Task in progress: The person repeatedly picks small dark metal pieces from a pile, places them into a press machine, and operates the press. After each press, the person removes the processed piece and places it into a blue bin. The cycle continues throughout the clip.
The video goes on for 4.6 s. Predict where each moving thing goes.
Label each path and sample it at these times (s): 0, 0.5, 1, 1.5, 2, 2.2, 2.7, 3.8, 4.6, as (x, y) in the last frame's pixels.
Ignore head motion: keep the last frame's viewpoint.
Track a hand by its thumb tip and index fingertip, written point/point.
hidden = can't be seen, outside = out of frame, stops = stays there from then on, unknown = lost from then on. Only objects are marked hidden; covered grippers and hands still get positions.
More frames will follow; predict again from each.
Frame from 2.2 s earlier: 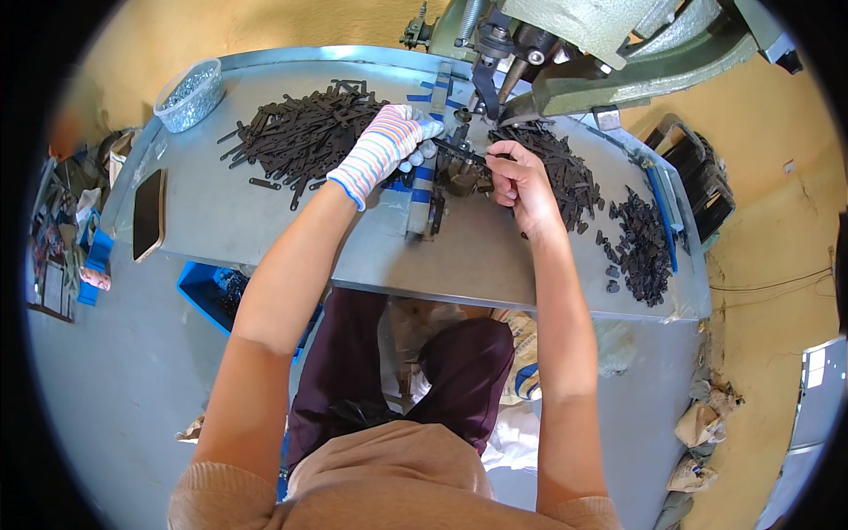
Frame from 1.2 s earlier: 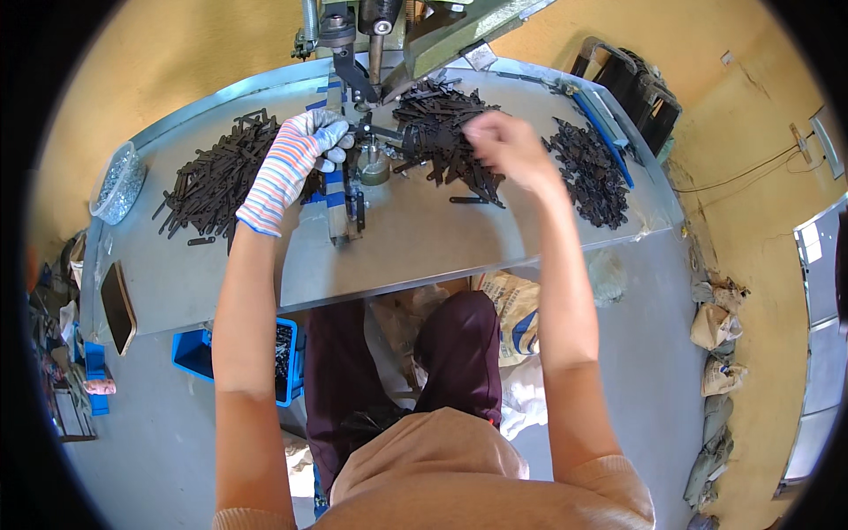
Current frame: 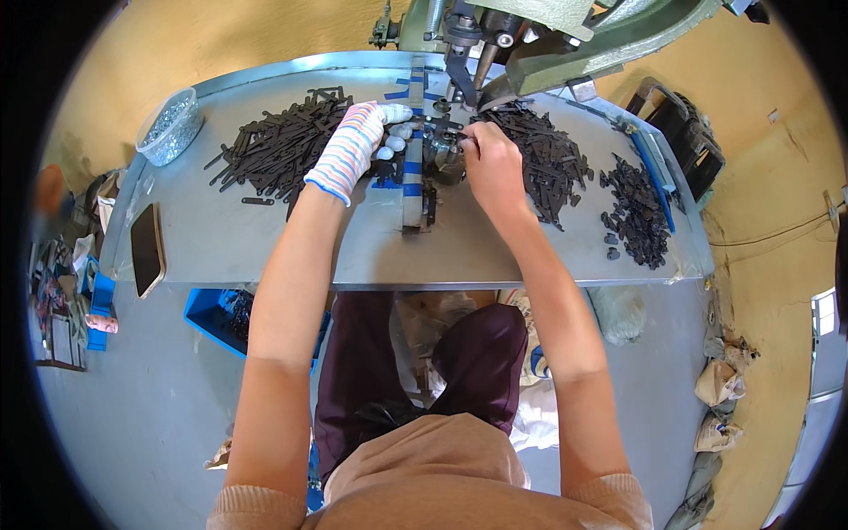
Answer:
dark metal strip assembly: (437, 123) (436, 132) (440, 140) (437, 139) (377, 150) (273, 274) hidden hidden hidden
dark metal strip with rounded ends: hidden hidden hidden hidden hidden hidden (297, 199) (419, 125) (445, 134)
left hand: (410, 109)/(409, 122) (413, 114)/(408, 129) (412, 119)/(407, 131) (410, 119)/(407, 130) (362, 136)/(357, 149) (248, 252)/(247, 268) (303, 213)/(271, 195) (407, 113)/(408, 108) (439, 122)/(431, 125)
right hand: (467, 143)/(469, 136) (467, 143)/(462, 133) (497, 150)/(488, 134) (509, 153)/(495, 137) (500, 160)/(481, 152) (463, 178)/(441, 174) (492, 172)/(471, 167) (483, 158)/(492, 154) (497, 143)/(499, 142)

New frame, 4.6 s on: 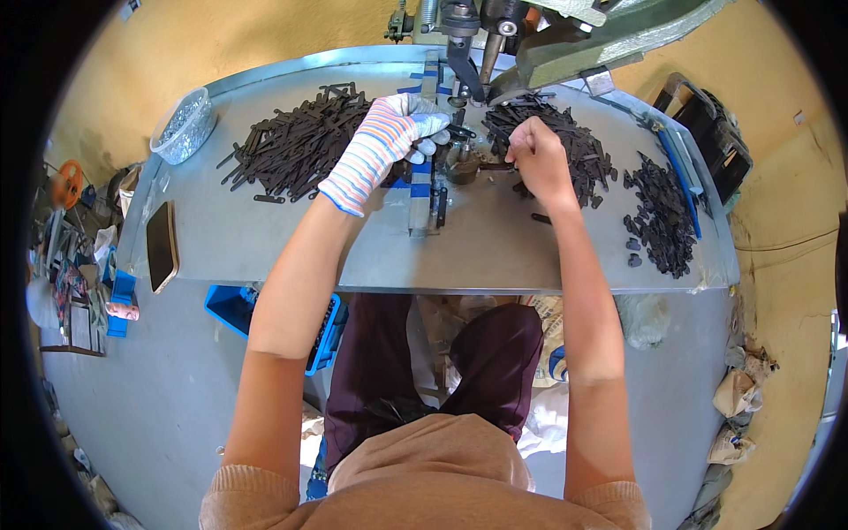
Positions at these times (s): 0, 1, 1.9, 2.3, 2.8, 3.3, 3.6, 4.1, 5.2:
dark metal strip with rounded ends: (457, 131) (451, 138) (434, 134) (435, 134) (449, 120) (461, 124) (460, 138) (450, 131) (445, 133)
flat dark metal strip: (497, 166) (476, 142) (473, 144) (473, 144) (480, 138) (479, 129) (475, 143) (466, 135) (459, 137)
small black clip: hidden hidden hidden hidden hidden hidden (621, 219) (521, 165) (471, 143)
left hand: (449, 118)/(443, 121) (446, 128)/(439, 131) (416, 106)/(413, 110) (416, 107)/(412, 108) (435, 128)/(444, 112) (437, 115)/(436, 124) (437, 118)/(429, 131) (425, 110)/(419, 117) (419, 113)/(410, 128)
right hand: (514, 139)/(517, 139) (496, 146)/(492, 135) (492, 145)/(493, 134) (493, 147)/(491, 133) (494, 142)/(492, 128) (570, 152)/(564, 150) (624, 219)/(635, 220) (531, 163)/(529, 162) (501, 123)/(495, 120)

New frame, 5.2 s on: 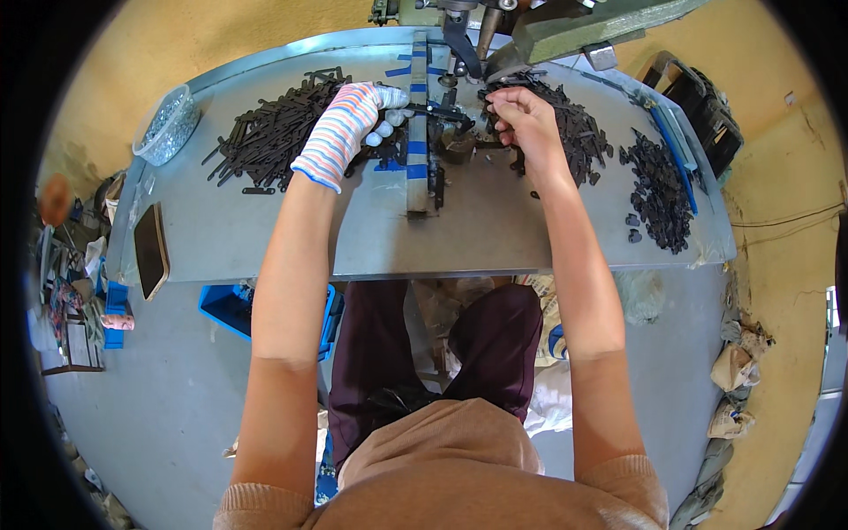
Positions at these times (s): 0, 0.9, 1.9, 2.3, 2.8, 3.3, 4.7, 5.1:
dark metal strip with rounded ends: hidden hidden hidden (299, 149) (393, 155) (438, 107) (449, 114) (447, 118)
flat dark metal strip: hidden hidden hidden hidden hidden (566, 188) (470, 111) (464, 113)
left hand: (410, 93)/(401, 109) (411, 90)/(409, 105) (259, 278)/(263, 262) (274, 202)/(284, 192) (391, 147)/(396, 135) (431, 105)/(428, 106) (430, 128)/(439, 113) (426, 132)/(437, 117)
right hand: (495, 101)/(488, 99) (499, 112)/(490, 104) (329, 169)/(322, 157) (314, 170)/(308, 156) (399, 122)/(402, 126) (570, 185)/(580, 183) (487, 107)/(482, 101) (476, 115)/(472, 112)

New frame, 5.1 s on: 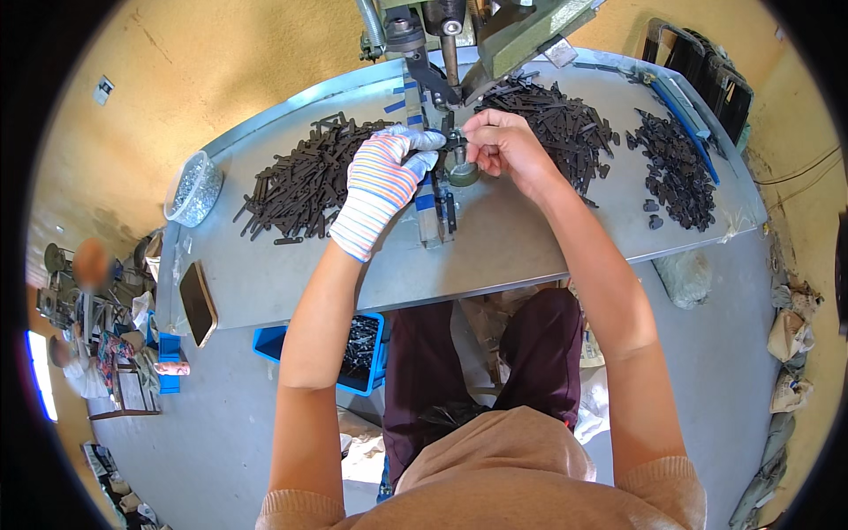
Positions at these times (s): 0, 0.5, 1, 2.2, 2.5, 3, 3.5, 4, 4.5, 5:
dark metal strip with rounded ends: (447, 143) (433, 147) (438, 138) (425, 125) (427, 130) (429, 138) (432, 143) (421, 138) (303, 365) hidden
left hand: (430, 161)/(437, 144) (394, 158)/(416, 130) (422, 151)/(424, 133) (385, 125)/(385, 139) (384, 127)/(384, 144) (392, 132)/(393, 149) (396, 136)/(393, 152) (383, 130)/(381, 150) (281, 363)/(290, 380) (304, 334)/(289, 339)
right hand: (473, 135)/(469, 133) (481, 140)/(480, 132) (478, 126)/(475, 121) (471, 134)/(468, 126) (469, 137)/(466, 130) (494, 135)/(479, 125) (508, 135)/(489, 125) (513, 134)/(498, 133) (507, 132)/(493, 132) (368, 193)/(362, 190)

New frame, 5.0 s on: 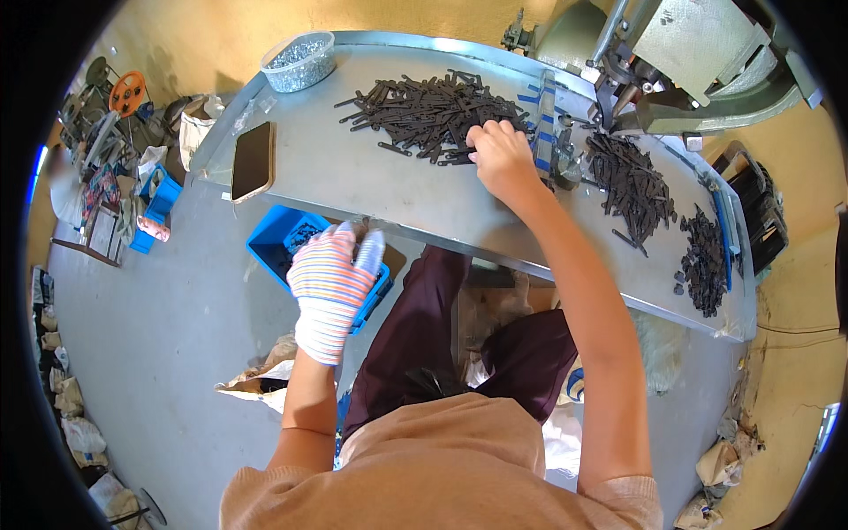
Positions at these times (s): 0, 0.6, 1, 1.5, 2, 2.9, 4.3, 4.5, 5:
dark metal strip with rounded ends: hidden hidden (507, 129) (557, 146) (553, 176) hidden hidden hidden hidden
left hand: (373, 235)/(352, 234) (464, 134)/(457, 120) (470, 138)/(467, 127) (553, 158)/(556, 148) (549, 163)/(550, 170) (562, 141)/(554, 143) (571, 136)/(564, 132) stops
right hand: (480, 151)/(477, 146) (503, 145)/(499, 136) (504, 133)/(507, 130) (569, 154)/(560, 163) (563, 180)/(574, 173) (644, 236)/(641, 214) (636, 175)/(629, 175) (648, 169)/(644, 168) (648, 178)/(643, 168)

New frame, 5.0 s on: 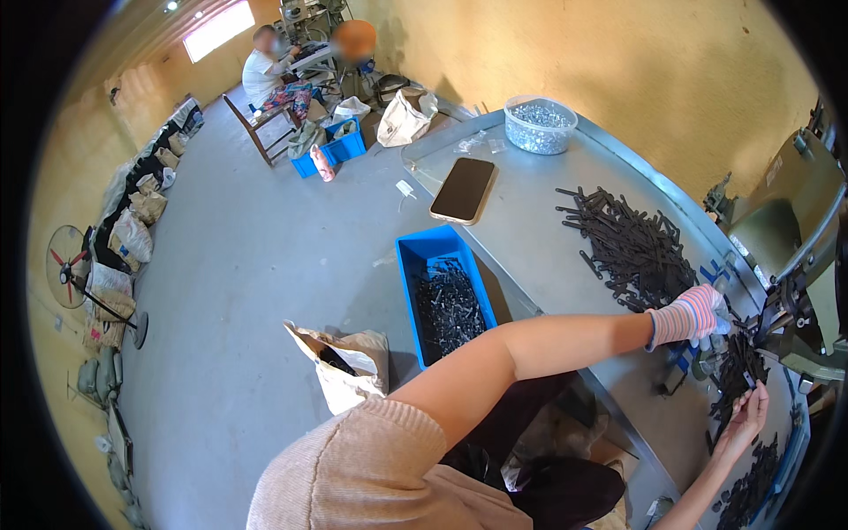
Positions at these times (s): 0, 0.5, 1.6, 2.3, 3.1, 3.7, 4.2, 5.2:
flat dark metal strip: (749, 380) (750, 378) (740, 367) (735, 354) (724, 351) stops
left hand: (723, 331)/(720, 325) (722, 332)/(718, 326) (722, 326)/(717, 324) (708, 332)/(711, 324) (715, 329)/(712, 328) (714, 321)/(708, 319) stops
right hand: (756, 393)/(758, 382) (756, 391)/(756, 385) (748, 382)/(749, 376) (744, 362)/(743, 352) (735, 364)/(731, 354) (736, 365)/(735, 362) stops

